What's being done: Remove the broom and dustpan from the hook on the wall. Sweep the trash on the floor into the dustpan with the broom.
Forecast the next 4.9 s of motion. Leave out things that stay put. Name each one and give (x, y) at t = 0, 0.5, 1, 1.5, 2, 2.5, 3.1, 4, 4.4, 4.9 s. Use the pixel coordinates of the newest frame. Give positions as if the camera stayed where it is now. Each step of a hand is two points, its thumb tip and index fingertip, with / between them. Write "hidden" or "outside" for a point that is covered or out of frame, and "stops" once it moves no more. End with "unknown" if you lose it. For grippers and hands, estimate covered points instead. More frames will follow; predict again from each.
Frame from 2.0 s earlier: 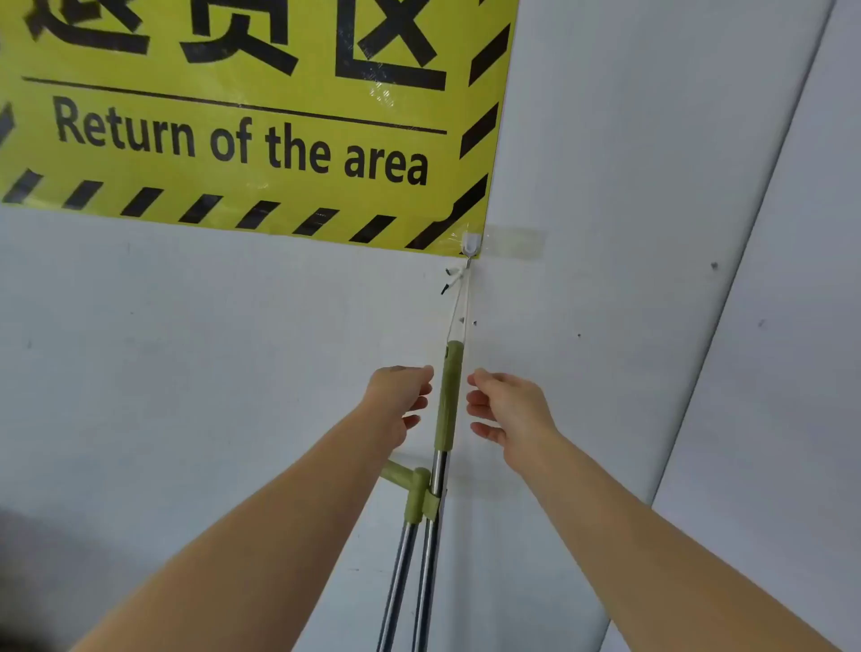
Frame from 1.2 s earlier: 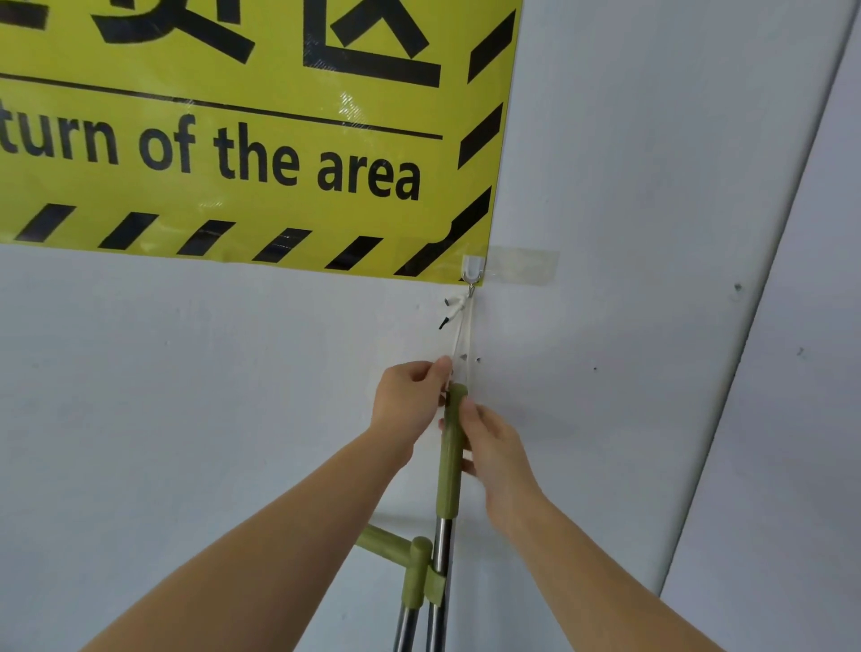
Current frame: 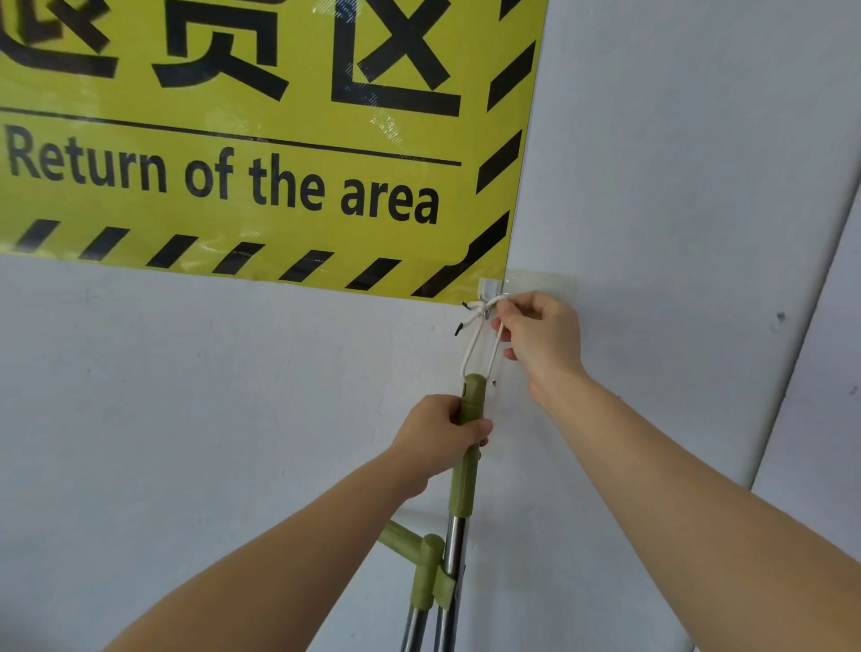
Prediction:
green broom: (456, 544) (438, 580) outside outside outside hidden hidden hidden hidden hidden
green long-handled dustpan: (421, 598) (401, 640) outside outside outside hidden hidden hidden hidden hidden
left hand: (486, 419)/(483, 421) (470, 444)/(469, 443) (501, 511)/(485, 500) outside outside unknown
right hand: (505, 299)/(498, 303) (477, 370)/(478, 381) (416, 548)/(440, 591) (385, 591)/(429, 641) outside unknown

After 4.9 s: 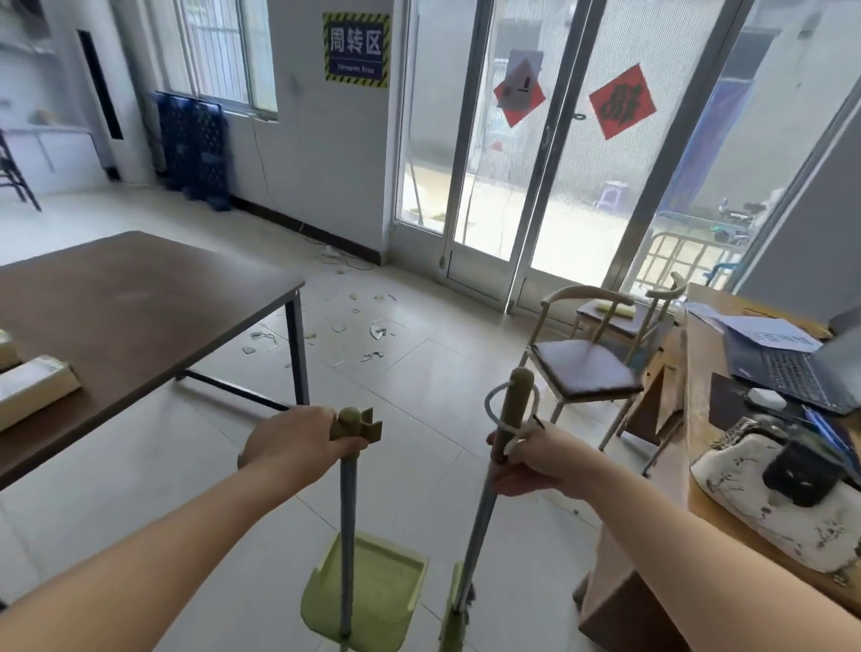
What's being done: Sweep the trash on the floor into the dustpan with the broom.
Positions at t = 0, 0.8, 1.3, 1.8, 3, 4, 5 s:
green broom: (484, 511) (441, 393) (467, 333) (468, 316) (440, 280) (426, 260) (378, 243)
green long-handled dustpan: (348, 558) (360, 418) (403, 377) (423, 344) (412, 306) (410, 279) (368, 264)
left hand: (365, 434)/(331, 440) (376, 349)/(352, 354) (401, 321)/(384, 325) (413, 302)/(396, 307) (401, 280)/(390, 286) (400, 268)/(393, 275) (362, 260)/(356, 266)
right hand: (507, 458)/(492, 450) (460, 365)/(458, 368) (485, 331)/(482, 335) (485, 312)/(480, 315) (450, 276)/(449, 277) (437, 264)/(437, 259) (391, 245)/(389, 241)

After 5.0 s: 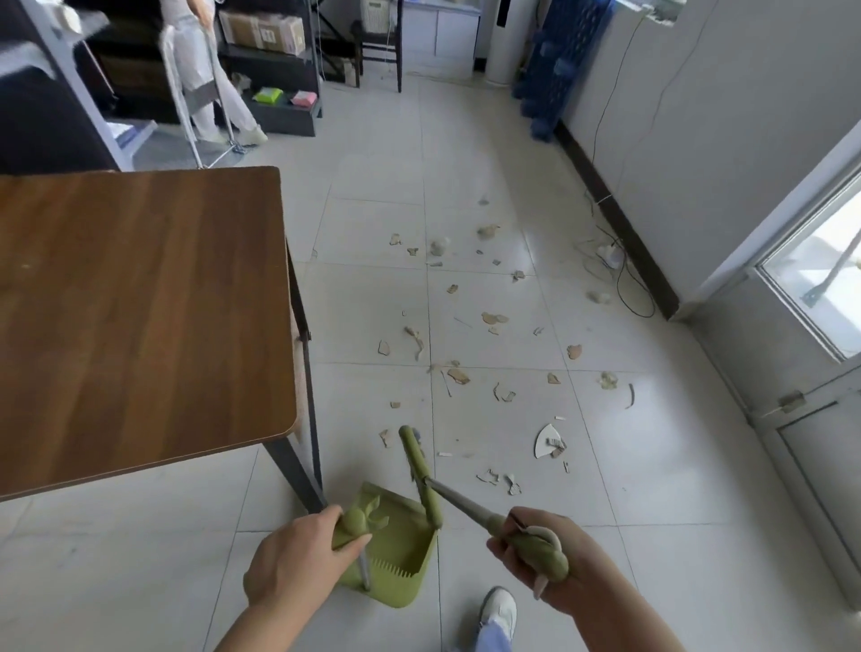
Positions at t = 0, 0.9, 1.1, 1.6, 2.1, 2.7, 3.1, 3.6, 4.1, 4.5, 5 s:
green broom: (468, 507) (465, 375) (452, 370) (460, 371) (488, 370) (526, 364) (525, 388) (576, 418) (644, 387) (661, 384) (692, 424)
green long-handled dustpan: (382, 547) (421, 446) (427, 437) (432, 439) (437, 435) (471, 429) (479, 452) (506, 480) (598, 449) (629, 439) (629, 459)
torn cardboard scraps: (474, 352) (474, 352) (474, 352) (474, 352) (474, 352) (493, 330) (500, 344) (500, 344) (560, 336) (609, 330) (609, 330)
left hand: (375, 525)/(342, 533) (412, 458)/(367, 470) (412, 445)/(376, 462) (415, 420)/(388, 429) (423, 412)/(401, 417) (460, 403)/(442, 403) (467, 421)/(443, 421) (497, 445)/(475, 447) (586, 423)/(571, 423) (615, 413)/(589, 415) (614, 435)/(601, 439)
right hand: (502, 542)/(503, 533) (500, 372)/(487, 381) (481, 362)/(468, 370) (483, 361)/(484, 368) (522, 360)/(521, 365) (557, 362)/(556, 364) (566, 384)/(560, 393) (624, 406)/(628, 414) (686, 375)/(692, 382) (705, 381)/(701, 387) (749, 412)/(736, 417)

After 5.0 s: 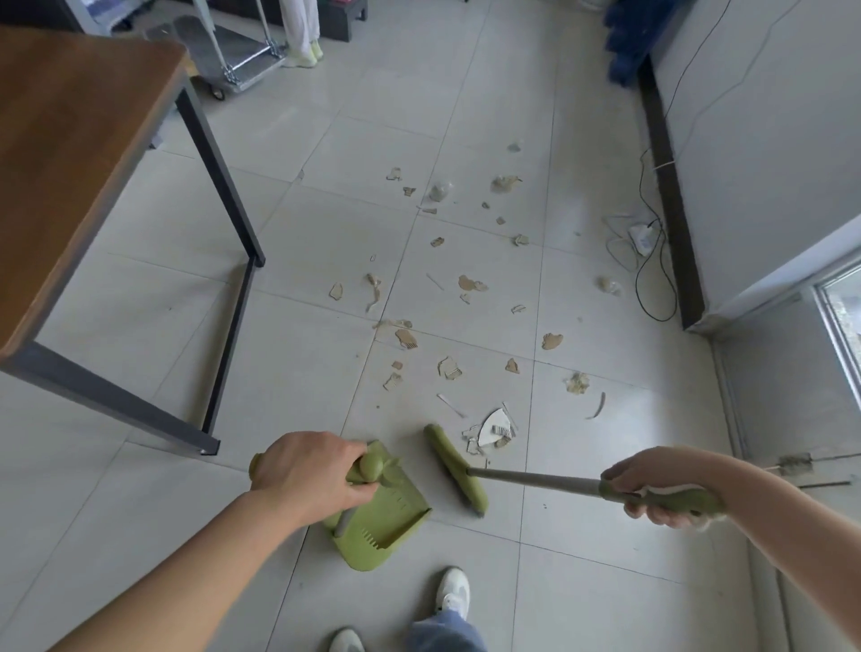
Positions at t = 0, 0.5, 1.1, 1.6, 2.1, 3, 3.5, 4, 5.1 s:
green broom: (541, 480) (582, 383) (457, 341) (435, 317) (452, 294) (398, 244) (464, 227) (428, 204) (367, 172)
green long-handled dustpan: (373, 514) (437, 448) (407, 411) (347, 388) (332, 345) (329, 287) (356, 249) (343, 224) (268, 186)
torn cardboard scraps: (437, 329) (472, 294) (458, 278) (417, 267) (422, 271) (421, 245) (437, 241) (420, 225) (379, 212)
white fan-shaped scrap: (495, 428) (539, 372) (524, 393) (519, 400) stops
left hand: (377, 474)/(342, 476) (420, 416)/(387, 415) (370, 393)/(331, 400) (316, 366)/(282, 369) (313, 325)/(284, 327) (314, 251)/(290, 255) (339, 217)/(316, 221) (326, 191)/(303, 190) (266, 155)/(245, 157)
right hand: (618, 489)/(604, 488) (647, 390)/(633, 389) (512, 339)/(497, 340) (482, 311)/(478, 320) (491, 288)/(486, 295) (438, 235)/(435, 239) (509, 217)/(506, 219) (471, 194)/(466, 198) (399, 165)/(394, 163)

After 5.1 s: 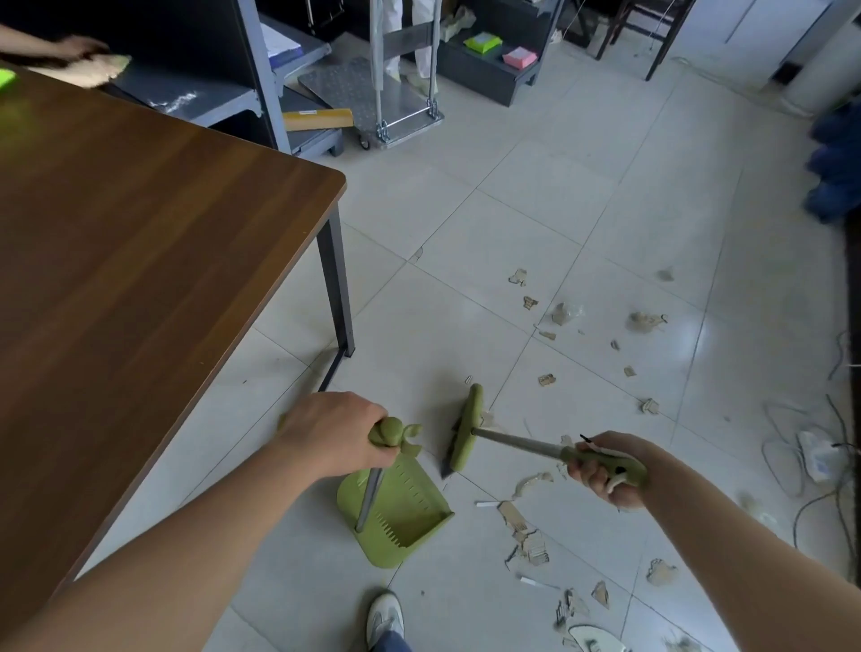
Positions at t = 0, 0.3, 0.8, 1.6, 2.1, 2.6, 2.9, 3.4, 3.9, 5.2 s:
green broom: (525, 445) (561, 468) (574, 456) (536, 348) (631, 372) (654, 376) (619, 316) (563, 241) (623, 285) (572, 185)
green long-handled dustpan: (389, 507) (407, 479) (418, 466) (445, 381) (524, 348) (540, 334) (529, 304) (499, 247) (520, 239) (526, 181)
torn cardboard scraps: (525, 511) (531, 510) (548, 505) (571, 423) (575, 440) (568, 456) (560, 451) (560, 451) (564, 419) (614, 277)
left hand: (399, 443)/(370, 436) (424, 426)/(402, 416) (437, 405)/(410, 395) (459, 338)/(436, 331) (534, 315)/(512, 305) (559, 296)/(537, 289) (549, 264)/(531, 259) (517, 219)/(499, 213) (538, 216)/(522, 210) (534, 154)/(517, 153)
right hand: (576, 453)/(571, 460) (617, 483)/(612, 485) (626, 471)/(617, 474) (578, 360)/(576, 360) (690, 393)/(682, 396) (707, 399)/(696, 396) (666, 339)/(654, 338) (592, 256)/(590, 253) (668, 302)/(660, 299) (600, 202)/(596, 198)

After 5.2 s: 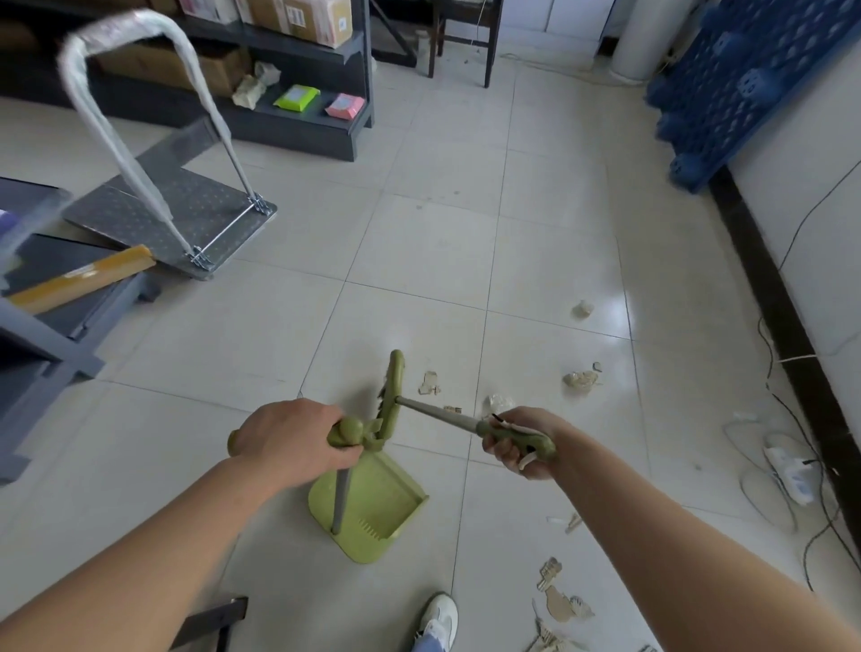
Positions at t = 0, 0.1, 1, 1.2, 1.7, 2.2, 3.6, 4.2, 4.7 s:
green broom: (444, 415) (442, 399) (598, 455) (618, 463) (570, 411) (488, 343) (595, 357) (623, 281) (661, 309)
green long-handled dustpan: (362, 501) (365, 484) (465, 447) (478, 443) (453, 389) (384, 329) (490, 297) (536, 233) (557, 242)
torn cardboard scraps: (558, 602) (558, 602) (594, 527) (595, 526) (581, 493) (554, 468) (582, 405) (614, 358) (622, 353)
crumpled clear plastic wad: (498, 403) (501, 405) (536, 425) (560, 444) (605, 385) stops
left hand: (362, 440)/(334, 440) (361, 426)/(334, 428) (471, 388)/(448, 383) (485, 388)/(462, 382) (463, 334)/(442, 330) (394, 286)/(371, 283) (503, 255)/(485, 254) (539, 206)/(521, 205) (566, 216)/(550, 214)
right hand: (493, 430)/(486, 435) (488, 413)/(481, 417) (659, 484)/(654, 489) (679, 493)/(674, 498) (617, 438)/(603, 442) (522, 360)/(517, 361) (638, 386)/(627, 383) (650, 298)/(646, 293) (700, 336)/(695, 332)

